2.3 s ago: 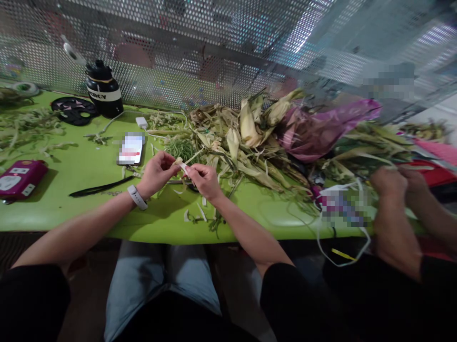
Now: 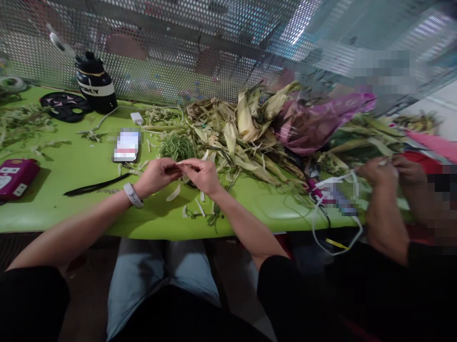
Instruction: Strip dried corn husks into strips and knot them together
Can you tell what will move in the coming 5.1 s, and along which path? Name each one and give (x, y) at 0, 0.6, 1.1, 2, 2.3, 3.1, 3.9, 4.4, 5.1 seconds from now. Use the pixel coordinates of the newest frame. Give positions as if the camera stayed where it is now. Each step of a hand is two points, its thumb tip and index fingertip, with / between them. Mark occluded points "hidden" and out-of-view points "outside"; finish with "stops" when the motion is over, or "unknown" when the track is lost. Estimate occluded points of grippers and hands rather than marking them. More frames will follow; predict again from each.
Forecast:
pale corn husk strip: (179, 166) (193, 191) (191, 184) (180, 160) (172, 153) (171, 153) (185, 161) (194, 168) (191, 179)
left hand: (183, 174)/(179, 177) (194, 200)/(189, 204) (195, 191)/(196, 195) (186, 167)/(183, 170) (179, 156)/(174, 162) (177, 155)/(179, 156) (187, 169)/(186, 172) (193, 189)/(187, 191) (196, 190)/(187, 199)
right hand: (179, 167)/(178, 166) (188, 150)/(188, 159) (190, 148)/(187, 152) (188, 154)/(185, 162) (183, 162)/(187, 169) (170, 174)/(173, 181) (187, 154)/(185, 159) (178, 170)/(174, 173) (179, 160)/(180, 162)

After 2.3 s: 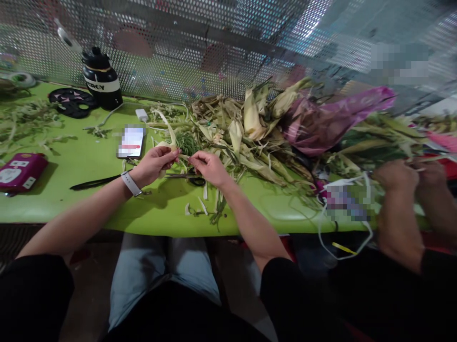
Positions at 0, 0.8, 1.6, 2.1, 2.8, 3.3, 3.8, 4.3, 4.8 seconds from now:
pale corn husk strip: (175, 149) (174, 149) (188, 158) (198, 165) (194, 177) (189, 158) (188, 159) (182, 153) (186, 160)
left hand: (183, 153)/(177, 159) (180, 151)/(182, 153) (190, 166)/(189, 169) (196, 186)/(189, 188) (198, 187)/(189, 196) (187, 161)/(191, 167) (189, 163)/(190, 167) (186, 157)/(183, 166) (186, 158)/(186, 162)
right hand: (186, 159)/(190, 166) (173, 170)/(176, 177) (190, 151)/(188, 156) (181, 167)/(177, 170) (183, 157)/(183, 158) (193, 152)/(189, 156) (194, 149)/(196, 167) (186, 168)/(192, 176) (192, 150)/(196, 158)

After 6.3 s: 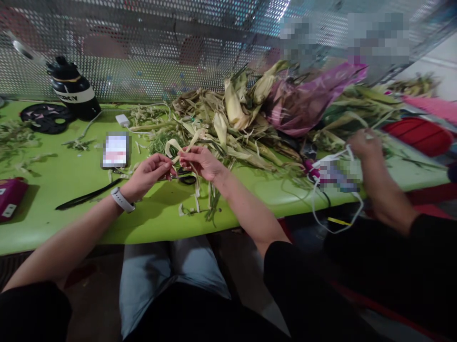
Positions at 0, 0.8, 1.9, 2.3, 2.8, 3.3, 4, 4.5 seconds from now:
pale corn husk strip: (176, 156) (168, 159) (167, 157) (167, 160) (173, 164) (175, 165) (172, 162) (159, 152)
left hand: (172, 165)/(171, 167) (169, 159)/(172, 162) (169, 158)/(168, 163) (167, 158)/(168, 163) (176, 167)/(173, 172) (176, 165)/(173, 171) (173, 162)/(170, 167) (156, 149)/(163, 150)
right hand: (179, 154)/(181, 154) (172, 155)/(165, 157) (168, 166)/(176, 173) (172, 166)/(178, 172) (175, 150)/(172, 157) (175, 152)/(179, 159) (205, 127)/(206, 132) (181, 151)/(179, 157)

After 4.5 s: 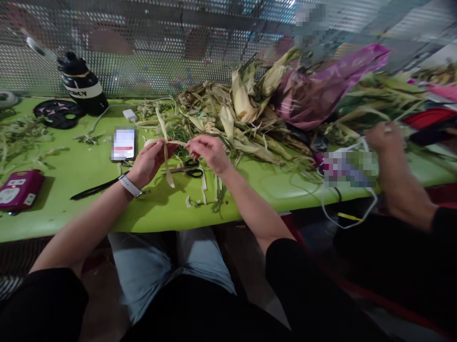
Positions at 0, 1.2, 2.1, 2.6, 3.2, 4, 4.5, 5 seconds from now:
pale corn husk strip: (166, 144) (169, 145) (185, 146) (189, 152) (179, 156) stops
left hand: (163, 142)/(170, 143) (175, 148)/(173, 144) (180, 155)/(182, 160) (197, 165)/(181, 172) (188, 156)/(178, 166) (181, 151)/(170, 163) (186, 169)/(182, 164) (184, 155)/(180, 157)
right hand: (188, 143)/(186, 149) (169, 158)/(174, 161) (192, 137)/(195, 142) (185, 143)/(187, 149) (187, 155)/(192, 162) (179, 169)/(190, 174) (185, 159)/(186, 162) (190, 150)/(192, 150)

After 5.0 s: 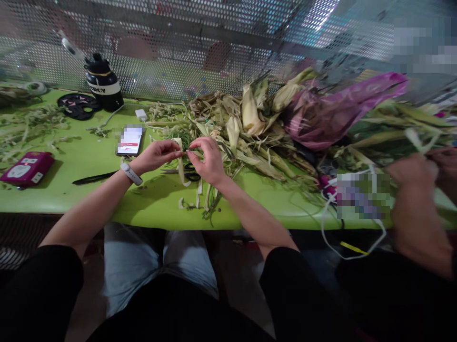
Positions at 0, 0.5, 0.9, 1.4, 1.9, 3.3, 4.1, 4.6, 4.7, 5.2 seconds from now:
pale corn husk strip: (181, 157) (182, 152) (182, 153) (188, 147) (174, 145) (178, 146) (180, 146) (177, 145) (181, 146) (184, 148)
left hand: (183, 156)/(180, 157) (179, 152)/(180, 149) (179, 154)/(182, 152) (176, 144)/(173, 142) (178, 143)/(177, 150) (179, 151)/(177, 146) (182, 151)/(180, 147) (180, 153)/(178, 145) (184, 157)/(183, 152) (183, 154)/(183, 147)
right hand: (190, 152)/(192, 152) (181, 158)/(183, 161) (179, 163)/(183, 165) (185, 152)/(187, 155) (176, 164)/(181, 170) (183, 159)/(185, 159) (186, 149)/(190, 143) (184, 155)/(185, 158) (188, 152)/(185, 154) (188, 148)/(189, 154)

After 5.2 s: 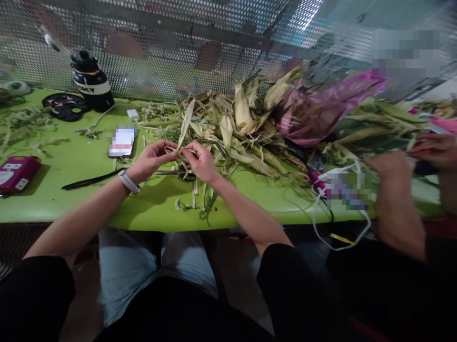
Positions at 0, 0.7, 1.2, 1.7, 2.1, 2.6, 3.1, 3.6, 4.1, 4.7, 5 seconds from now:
pale corn husk strip: (178, 149) (178, 151) (169, 144) (173, 150) (175, 152) (169, 145) (174, 153) (177, 153) stops
left hand: (177, 155)/(178, 148) (178, 151)/(180, 150) (169, 143)/(167, 144) (176, 156)/(175, 158) (181, 160)/(176, 161) (169, 146)/(160, 149) (178, 158)/(171, 156) (180, 160)/(170, 155) (179, 161)/(170, 157) (178, 163)/(179, 163) (181, 165)/(176, 170)
right hand: (182, 149)/(183, 155) (181, 149)/(184, 153) (176, 156)/(189, 131) (180, 153)/(180, 156) (181, 150)/(184, 151) (189, 146)/(195, 126) (180, 153)/(180, 158) (177, 152)/(185, 158) (176, 155)/(184, 148) (177, 154)/(180, 155) (181, 152)/(183, 154)

